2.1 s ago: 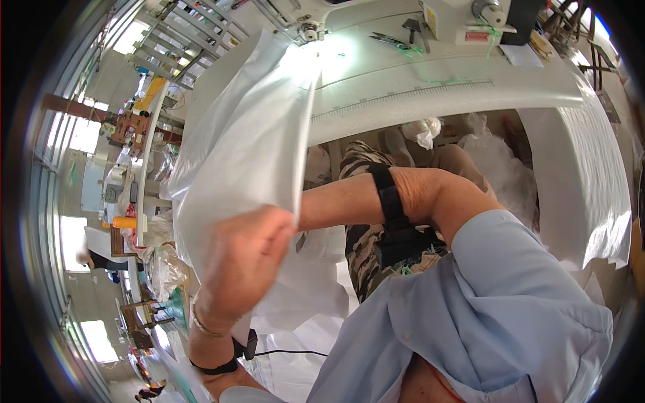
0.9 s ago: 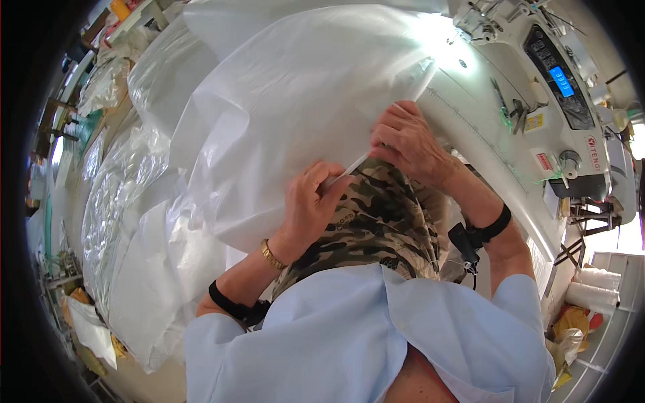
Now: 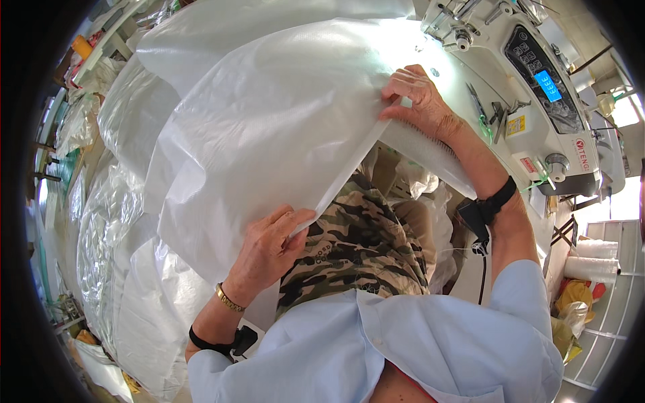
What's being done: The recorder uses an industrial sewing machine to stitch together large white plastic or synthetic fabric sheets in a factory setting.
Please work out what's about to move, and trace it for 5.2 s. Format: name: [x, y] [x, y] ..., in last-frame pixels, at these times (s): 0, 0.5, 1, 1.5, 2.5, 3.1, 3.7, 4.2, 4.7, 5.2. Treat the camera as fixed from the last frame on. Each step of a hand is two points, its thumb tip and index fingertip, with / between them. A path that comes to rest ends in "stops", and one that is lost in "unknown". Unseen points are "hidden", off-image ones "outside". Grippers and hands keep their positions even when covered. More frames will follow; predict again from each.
large white plastic fabric sheets: [277, 131] [308, 108] [287, 102] [288, 91] [284, 125] [303, 112] [327, 152] [327, 135] [338, 138] [338, 134]
left hand: [303, 231]/[312, 218] [334, 234]/[338, 235] [353, 185]/[350, 183] [397, 106]/[385, 105] [309, 61]/[311, 50] [319, 57]/[312, 43] [319, 59]/[313, 43] [325, 176]/[356, 132] [319, 82]/[315, 47] [319, 179]/[343, 169]
right hand: [382, 118]/[391, 101] [385, 94]/[401, 76] [390, 102]/[406, 74] [398, 91]/[408, 74] [348, 173]/[352, 169] [290, 199]/[296, 196] [412, 238]/[420, 235] [387, 105]/[389, 85] [319, 132]/[311, 138] [372, 229]/[360, 243]

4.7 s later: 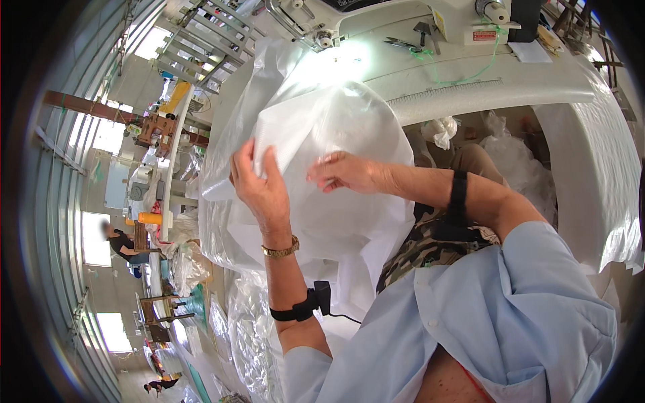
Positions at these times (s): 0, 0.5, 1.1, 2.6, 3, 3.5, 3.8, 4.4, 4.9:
large white plastic fabric sheets: [317, 171] [306, 172] [314, 176] [300, 180] [299, 169] [287, 163] [290, 179] [291, 198] [286, 197]
left hand: [274, 158]/[254, 147] [324, 203]/[329, 187] [362, 201]/[360, 203] [353, 203]/[357, 205] [304, 199]/[303, 202] [345, 215]/[342, 217] [352, 215]/[353, 220] [362, 217]/[344, 203] [339, 214]/[331, 195]
right hand: [308, 176]/[310, 182] [376, 210]/[382, 225] [372, 243]/[381, 237] [383, 247]/[379, 241] [349, 180]/[345, 156] [335, 235]/[333, 227] [362, 202]/[356, 195] [365, 201]/[360, 202] [340, 180]/[336, 175]

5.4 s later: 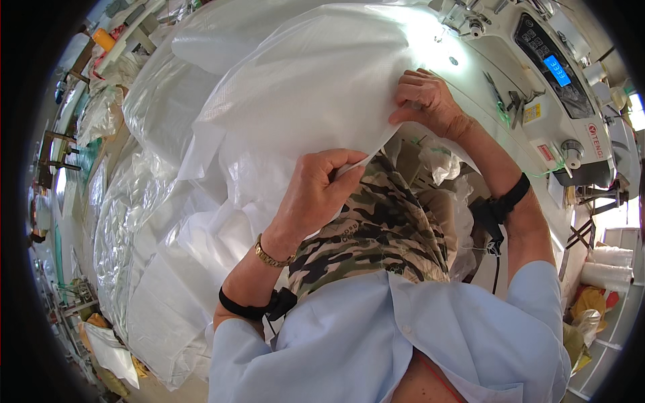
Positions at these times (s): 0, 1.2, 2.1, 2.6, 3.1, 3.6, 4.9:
large white plastic fabric sheets: [297, 111] [334, 77] [338, 52] [342, 51] [340, 49] [335, 45] [322, 63]
left hand: [359, 172]/[364, 163] [372, 163]/[383, 157] [420, 71]/[411, 72] [412, 82]/[402, 83] [411, 64]/[407, 59] [412, 55]/[407, 51] [284, 26]/[273, 15]
right hand: [392, 122]/[407, 107] [407, 84]/[424, 65] [421, 81]/[419, 63] [428, 69]/[421, 63] [424, 73]/[419, 67] [422, 69]/[417, 64] [438, 86]/[440, 68]

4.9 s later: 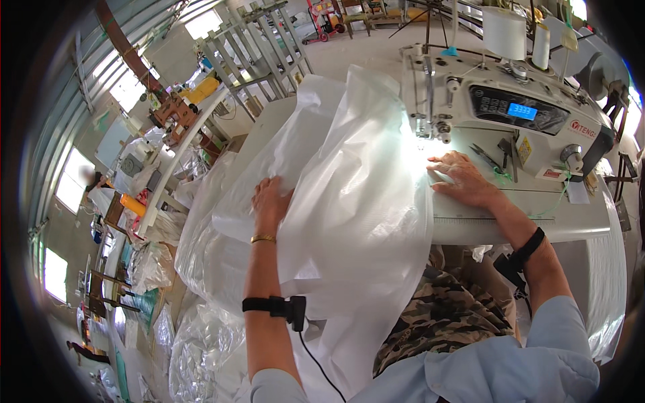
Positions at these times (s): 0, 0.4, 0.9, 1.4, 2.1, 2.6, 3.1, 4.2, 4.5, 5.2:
large white plastic fabric sheets: [338, 217] [339, 218] [340, 227] [299, 270] [327, 265] [357, 283] [358, 277] [382, 264] [348, 266] [363, 270]
left hand: [292, 191]/[278, 182] [300, 189]/[290, 193] [257, 242]/[250, 244] [105, 290]/[88, 279] [337, 290]/[315, 269] [386, 280]/[378, 284] [349, 291]/[341, 279] [226, 231]/[260, 186] [230, 153]/[247, 139] [340, 242]/[324, 227]
right hand: [434, 190]/[429, 168] [433, 189]/[428, 167] [422, 173]/[421, 170] [430, 196]/[428, 187] [403, 313]/[399, 320] [444, 323]/[433, 323] [489, 314]/[477, 314] [460, 275]/[471, 275] [410, 168]/[403, 171] [405, 348]/[378, 331]

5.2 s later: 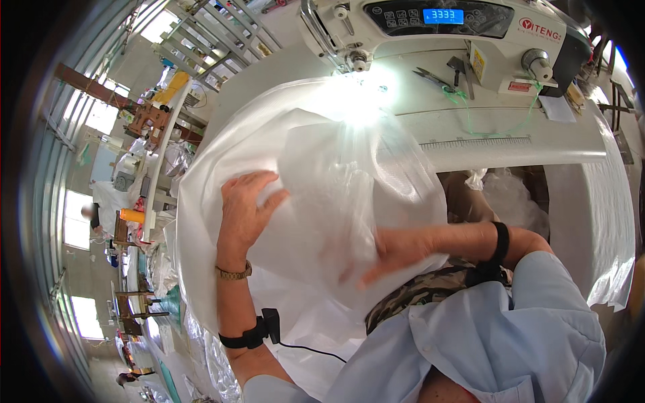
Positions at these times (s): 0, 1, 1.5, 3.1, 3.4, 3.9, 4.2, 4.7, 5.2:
large white plastic fabric sheets: [307, 212] [308, 223] [318, 238] [294, 255] [299, 256] [318, 229] [328, 223] [319, 221] [313, 217]
left hand: [283, 188]/[273, 177] [355, 248]/[351, 242] [295, 344]/[299, 344] [309, 332]/[305, 329] [328, 370]/[329, 373] [359, 300]/[360, 285] [335, 215]/[301, 195] [302, 210]/[283, 196] [274, 197]/[275, 190]
right hand: [358, 290]/[333, 272] [392, 236]/[387, 218] [396, 239]/[389, 240] [280, 123]/[288, 155] [338, 220]/[347, 225] [396, 264]/[394, 260] [433, 263]/[434, 255] [351, 167]/[356, 145] [343, 133]/[360, 111]

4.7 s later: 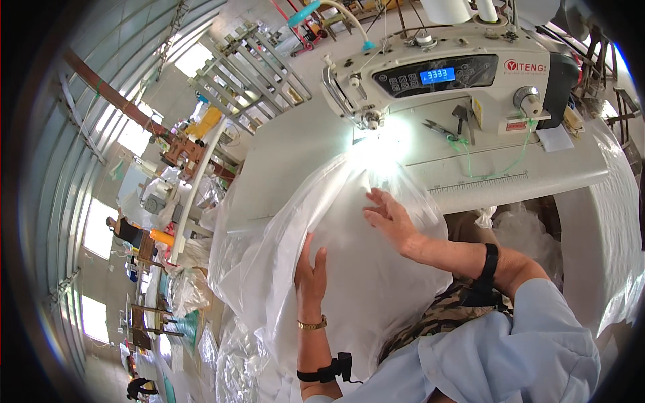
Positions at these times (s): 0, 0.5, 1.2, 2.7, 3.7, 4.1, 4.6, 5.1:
large white plastic fabric sheets: [338, 257] [332, 253] [339, 255] [345, 264] [354, 247] [347, 246] stops
left hand: [323, 247]/[307, 235] [300, 235]/[300, 229] [326, 263]/[321, 258] [376, 264]/[373, 259] [364, 250]/[372, 255] [367, 245]/[364, 255] [364, 240]/[364, 245] [374, 238]/[374, 250]
right hand: [366, 211]/[371, 192] [358, 182]/[374, 162] [328, 314]/[346, 318] [400, 273]/[400, 277] [376, 281]/[383, 277] [379, 266]/[383, 251] [361, 260]/[360, 258] [435, 246]/[445, 245]

